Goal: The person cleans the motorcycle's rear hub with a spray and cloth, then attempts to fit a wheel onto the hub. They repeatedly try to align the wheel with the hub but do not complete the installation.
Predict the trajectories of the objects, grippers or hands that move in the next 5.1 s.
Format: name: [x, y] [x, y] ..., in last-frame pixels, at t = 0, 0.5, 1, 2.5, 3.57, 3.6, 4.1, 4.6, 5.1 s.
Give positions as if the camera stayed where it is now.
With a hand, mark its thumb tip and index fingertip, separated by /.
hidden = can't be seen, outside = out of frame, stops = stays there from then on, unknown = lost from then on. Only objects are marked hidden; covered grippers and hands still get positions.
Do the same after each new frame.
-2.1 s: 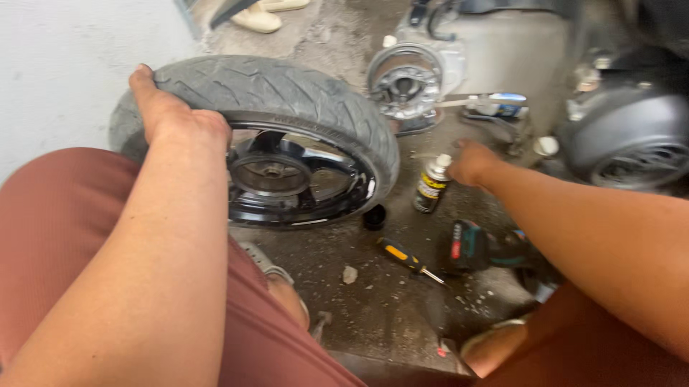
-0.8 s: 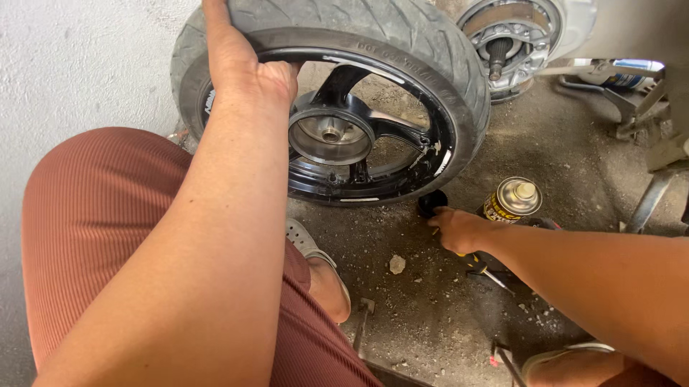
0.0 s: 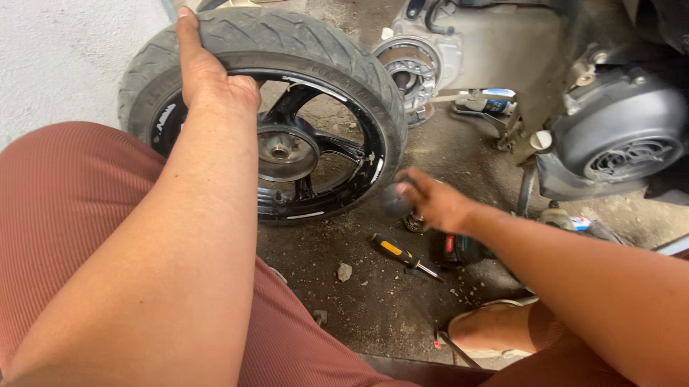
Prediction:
motorcycle wheel with black rim and tire: [269, 120] [283, 119] [281, 119] [289, 125] [323, 141] [327, 142] [323, 138] [311, 200] [251, 165]
black and yellow spray can: [416, 221] [431, 209] [426, 208] [480, 183] [412, 310] stops
black spray can cap: [398, 198] [439, 189] [432, 188] [496, 159] [426, 298] stops
left hand: [185, 7]/[214, 20] [199, 6]/[225, 22] [201, 12]/[223, 29] [185, 28]/[212, 44] [302, 32]/[297, 57] [308, 36]/[301, 61] [264, 10]/[277, 35] [336, 116]/[280, 98] [204, 75]/[187, 55]
right hand: [398, 186]/[394, 182] [442, 174]/[435, 178] [423, 205]/[427, 177] [484, 177]/[501, 141] [460, 195]/[453, 190] [466, 179]/[459, 176] [349, 239]/[420, 159] [309, 237]/[330, 216] [312, 225]/[314, 206]

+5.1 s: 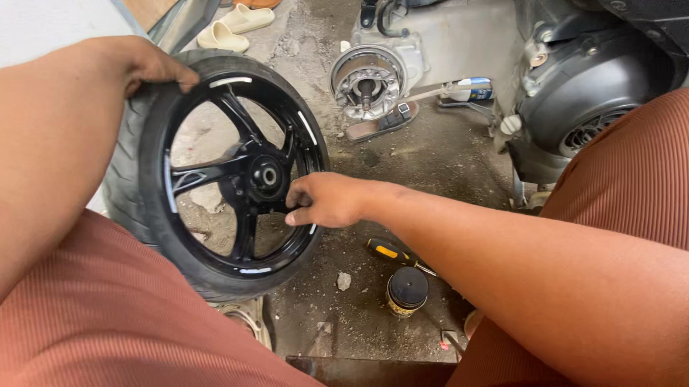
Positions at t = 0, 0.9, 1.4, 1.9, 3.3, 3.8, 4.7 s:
motorcycle wheel with black rim and tire: [226, 175] [206, 182] [304, 142] [362, 122] [345, 83] [345, 73] [358, 91]
left hand: [175, 96]/[161, 79] [137, 136]/[137, 69] [269, 122]/[280, 23] [311, 112]/[252, 44] [314, 107]/[354, 95] [322, 98]/[357, 87] [314, 108]/[356, 141]
right hand: [284, 226]/[288, 207] [349, 101]/[339, 149] [448, 83]/[394, 98] [483, 50]/[425, 63] [408, 42]/[366, 78] [378, 31]/[355, 60] outside/[361, 27]

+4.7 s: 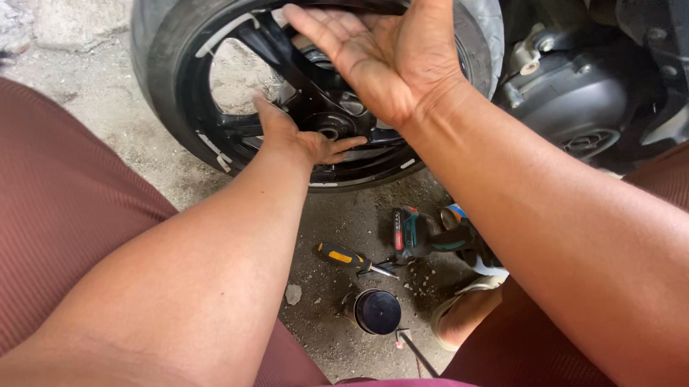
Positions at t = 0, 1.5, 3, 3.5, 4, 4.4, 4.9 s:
motorcycle wheel with black rim and tire: [318, 75] [317, 85] [320, 73] [313, 67] [289, 67] [314, 69] [316, 64]
left hand: [252, 91]/[305, 133] [261, 93]/[310, 121] [259, 64]/[314, 81] [250, 56]/[307, 79] [237, 59]/[294, 63] [261, 65]/[305, 75] [267, 73]/[314, 93]
right hand: outside outside/[334, 12] unknown

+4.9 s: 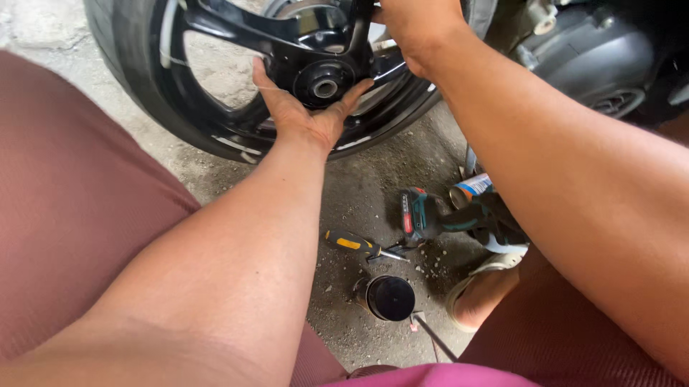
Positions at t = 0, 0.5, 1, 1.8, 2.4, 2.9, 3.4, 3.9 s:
motorcycle wheel with black rim and tire: [307, 48] [297, 47] [294, 51] [307, 57] [293, 52] [300, 56] [312, 52] [311, 56]
left hand: [257, 60]/[307, 82] [253, 70]/[320, 87] [247, 85]/[330, 104] [258, 77]/[305, 87] [245, 89]/[323, 97] [258, 92]/[293, 92] [285, 24]/[274, 71] [261, 44]/[302, 59]
right hand: outside/[384, 0] outside/[344, 13] [331, 12]/[329, 9] [378, 13]/[382, 10] [330, 1]/[350, 26] [362, 10]/[364, 37] [379, 39]/[380, 59] [359, 27]/[380, 19]

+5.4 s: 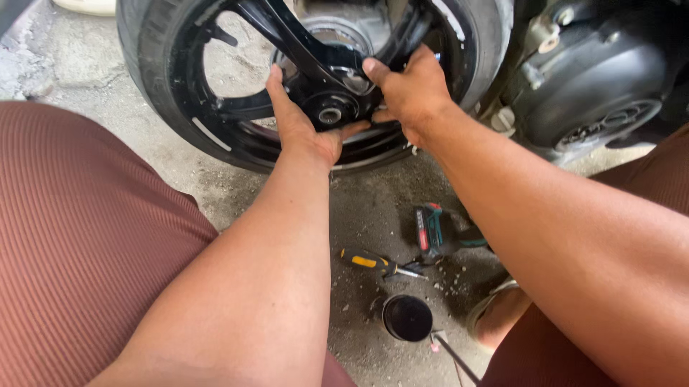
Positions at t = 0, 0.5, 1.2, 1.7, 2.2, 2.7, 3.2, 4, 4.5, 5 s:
motorcycle wheel with black rim and tire: [318, 70] [308, 69] [321, 65] [314, 67] [305, 62] [304, 62] [312, 59] [320, 62] [319, 60] [315, 66]
left hand: [271, 71]/[312, 81] [261, 56]/[302, 72] [269, 50]/[286, 95] [259, 70]/[306, 80] [254, 74]/[312, 94] [255, 67]/[306, 82] [258, 56]/[305, 68] [336, 42]/[264, 70] [287, 42]/[271, 74] [323, 44]/[249, 64]
right hand: [368, 62]/[389, 53] [365, 42]/[374, 39] [382, 53]/[388, 63] [366, 45]/[378, 42] [346, 35]/[367, 19] [353, 39]/[367, 29] [370, 46]/[377, 42] [374, 108]/[368, 119] [382, 43]/[381, 72] [392, 76]/[379, 97]

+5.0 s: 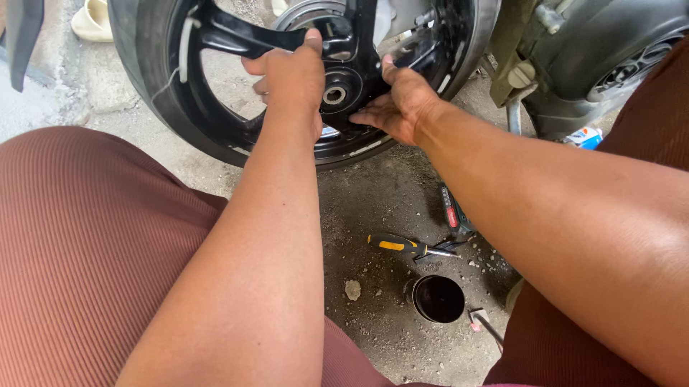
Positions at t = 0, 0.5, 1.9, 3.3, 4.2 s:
motorcycle wheel with black rim and tire: [312, 59] [326, 61] [345, 18] [325, 44] [306, 52]
left hand: [315, 35]/[248, 68] [309, 38]/[242, 66] [290, 30]/[320, 71] [274, 77]/[310, 92] [268, 91]/[316, 72]
right hand: [391, 57]/[383, 81] [392, 62]/[385, 85] [396, 28]/[401, 52] [372, 37]/[388, 60] [338, 28]/[362, 25]

